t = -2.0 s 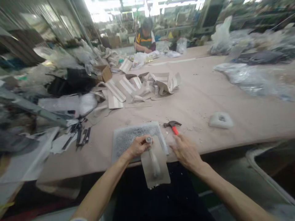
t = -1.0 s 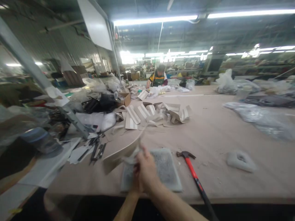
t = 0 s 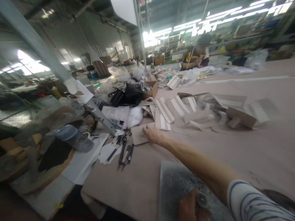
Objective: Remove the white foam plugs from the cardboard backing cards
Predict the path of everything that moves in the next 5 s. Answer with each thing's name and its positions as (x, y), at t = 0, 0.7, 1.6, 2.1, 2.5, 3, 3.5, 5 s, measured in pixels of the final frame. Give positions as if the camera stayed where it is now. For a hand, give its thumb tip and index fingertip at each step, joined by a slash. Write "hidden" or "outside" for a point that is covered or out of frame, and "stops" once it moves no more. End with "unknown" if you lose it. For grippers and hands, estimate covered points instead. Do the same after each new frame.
metal punch with white wrap: (202, 202) (197, 203) outside outside outside outside outside (230, 212)
beige card with wrapped handle: (142, 133) outside outside outside outside outside outside outside
left hand: (203, 204)/(204, 198) (209, 212)/(200, 199) outside outside outside outside outside outside/(232, 213)
right hand: (146, 132)/(144, 131) outside outside outside outside unknown

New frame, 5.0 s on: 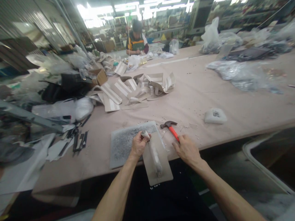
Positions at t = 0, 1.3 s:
red and black claw hammer: (178, 139) (172, 143)
left hand: (149, 136)/(148, 135) (151, 140)/(151, 140)
right hand: (174, 143)/(177, 140) (171, 145)/(174, 148)

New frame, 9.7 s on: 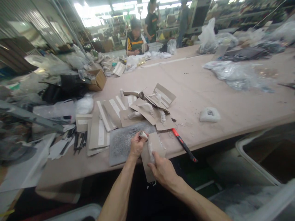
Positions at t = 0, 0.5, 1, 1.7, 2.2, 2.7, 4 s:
red and black claw hammer: (180, 139) (177, 135) (182, 140) (184, 117) (179, 141) (183, 140) (180, 138)
left hand: (148, 136)/(146, 133) (148, 136)/(147, 135) (149, 138)/(150, 137) (149, 139)/(151, 137) (150, 139)/(151, 137) (145, 132)/(143, 132) (152, 134)/(151, 133)
right hand: (151, 164)/(152, 155) (170, 143)/(172, 139) (178, 140)/(179, 141) (175, 129)/(177, 134) (178, 141)/(181, 146) (152, 160)/(149, 159) (177, 139)/(179, 138)

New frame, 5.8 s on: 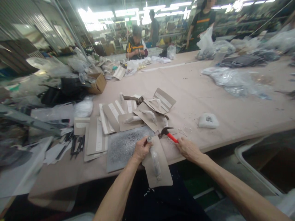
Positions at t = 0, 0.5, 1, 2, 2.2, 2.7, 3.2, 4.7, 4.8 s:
red and black claw hammer: (177, 142) (182, 147) (182, 147) (182, 147) (182, 147) (179, 145) (173, 150) (176, 145) (176, 145)
metal punch with white wrap: (149, 141) (130, 139) (127, 148) (127, 146) (135, 139) (137, 140) (140, 141) (136, 138) (127, 136)
beige card with wrapped handle: (149, 117) (149, 117) (149, 117) (144, 165) (145, 166) (147, 165) (148, 164) (148, 160) (145, 169)
left hand: (152, 143)/(152, 141) (134, 140)/(133, 139) (129, 147)/(130, 147) (130, 146)/(128, 143) (139, 142)/(137, 137) (141, 141)/(140, 139) (142, 144)/(143, 141) (140, 139)/(138, 139) (132, 134)/(131, 135)
right hand: (176, 142)/(177, 143) (158, 148)/(155, 143) (129, 144)/(128, 139) (147, 165)/(147, 155) (145, 164)/(146, 156) (175, 145)/(178, 141) (167, 146)/(168, 149) (146, 171)/(144, 168) (148, 164)/(145, 162)

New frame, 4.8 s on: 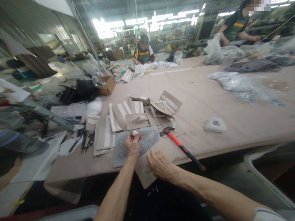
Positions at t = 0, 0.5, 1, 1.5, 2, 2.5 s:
red and black claw hammer: (181, 146) (181, 146) (180, 145) (176, 137) (171, 138) (180, 143)
metal punch with white wrap: (135, 133) (146, 138) (146, 139) (148, 141) stops
beige card with wrapped handle: (151, 163) (156, 162) (157, 161) (157, 162) stops
left hand: (139, 132)/(138, 133) (150, 140)/(148, 137) (150, 141)/(149, 139) (150, 143)/(151, 142) stops
right hand: (153, 162)/(150, 160) (150, 157)/(152, 152) (180, 147)/(183, 146) (171, 141)/(174, 146) (172, 138)/(174, 142) (178, 144)/(179, 144)

